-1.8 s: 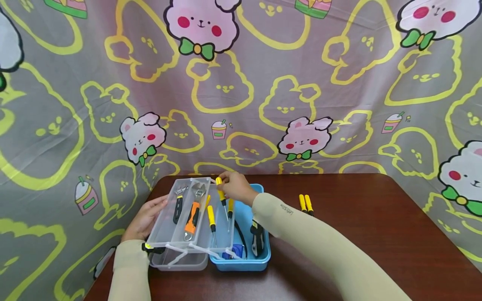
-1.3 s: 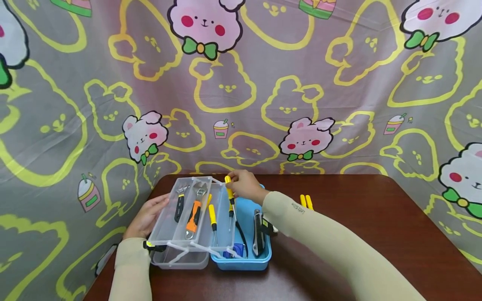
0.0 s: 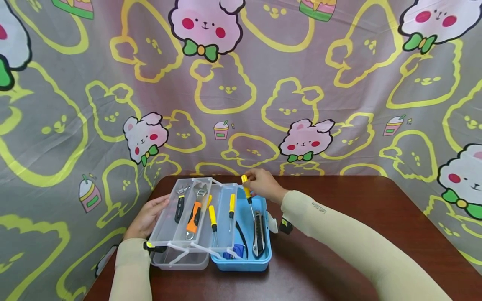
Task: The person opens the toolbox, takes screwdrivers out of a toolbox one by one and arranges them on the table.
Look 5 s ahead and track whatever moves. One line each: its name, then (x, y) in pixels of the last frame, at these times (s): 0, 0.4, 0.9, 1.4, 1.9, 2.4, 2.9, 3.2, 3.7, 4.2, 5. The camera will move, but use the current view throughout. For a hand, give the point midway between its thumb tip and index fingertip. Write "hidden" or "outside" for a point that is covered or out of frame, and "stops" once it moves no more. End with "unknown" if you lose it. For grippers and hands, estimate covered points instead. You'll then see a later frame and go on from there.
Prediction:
yellow and black screwdriver: (248, 194) (254, 194) (261, 194) (273, 193) (286, 188) (298, 189) (307, 193) (309, 194) (313, 198) (316, 201) (317, 206)
right hand: (242, 180) (248, 180) (256, 181) (268, 179) (282, 173) (294, 174) (302, 177) (305, 179) (308, 183) (312, 186) (312, 192)

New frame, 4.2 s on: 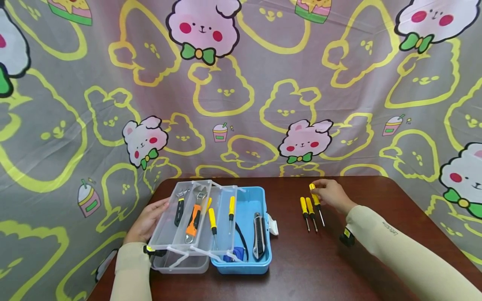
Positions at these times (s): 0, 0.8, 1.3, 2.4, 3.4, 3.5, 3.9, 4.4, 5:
right hand: (312, 187) (313, 193) (313, 194) (313, 199) (313, 201) (314, 201) (314, 200) (313, 201) (312, 191)

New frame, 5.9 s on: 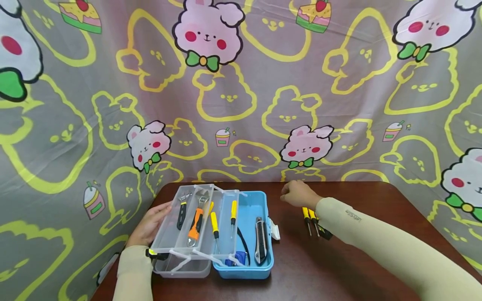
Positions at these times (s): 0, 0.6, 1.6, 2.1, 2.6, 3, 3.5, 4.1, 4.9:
yellow and black screwdriver: (215, 229) (215, 229) (215, 229) (215, 229) (215, 229) (215, 229) (217, 229) (219, 227) (220, 220)
right hand: (281, 198) (259, 201) (225, 204) (216, 203) (212, 209) (210, 217) (213, 219) (214, 216) (213, 203)

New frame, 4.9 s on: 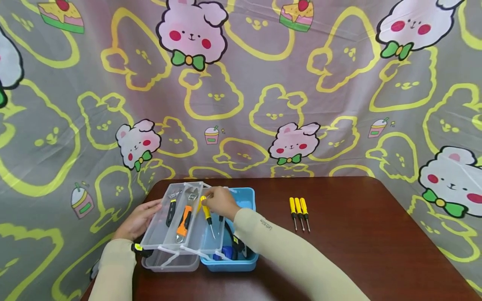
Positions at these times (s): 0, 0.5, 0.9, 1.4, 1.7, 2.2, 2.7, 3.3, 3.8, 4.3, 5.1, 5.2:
yellow and black screwdriver: (208, 217) (207, 216) (204, 213) (207, 209) (212, 206) (222, 203) (234, 202) (250, 200) (264, 202) (276, 202) (295, 205) (296, 204)
right hand: (201, 200) (199, 198) (198, 196) (201, 191) (206, 188) (216, 185) (229, 185) (246, 183) (260, 185) (271, 186) (290, 188) (292, 188)

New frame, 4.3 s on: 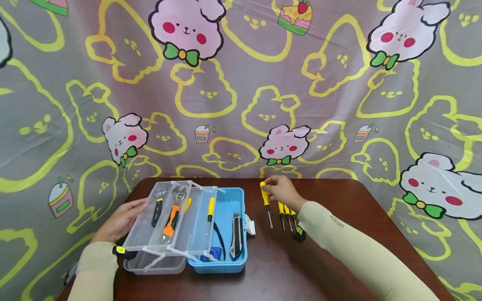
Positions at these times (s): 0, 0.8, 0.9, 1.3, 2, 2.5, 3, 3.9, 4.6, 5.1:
yellow and black screwdriver: (266, 202) (284, 205) (286, 205) (292, 205) (297, 206) (299, 207) (299, 209) stops
right hand: (262, 186) (280, 189) (282, 189) (288, 189) (295, 192) (296, 193) (296, 196) (296, 201) stops

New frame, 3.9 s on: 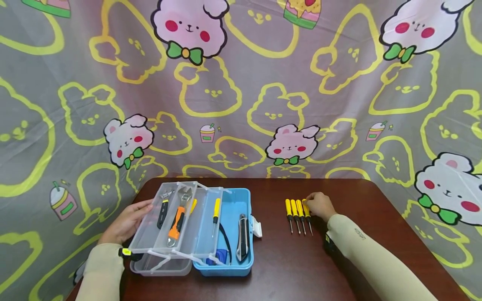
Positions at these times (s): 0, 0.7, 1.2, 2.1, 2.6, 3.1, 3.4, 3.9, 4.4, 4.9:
right hand: (304, 202) (305, 203) (304, 204) (289, 200) (260, 207) (235, 204) (221, 203) (210, 205) (209, 209) (202, 204)

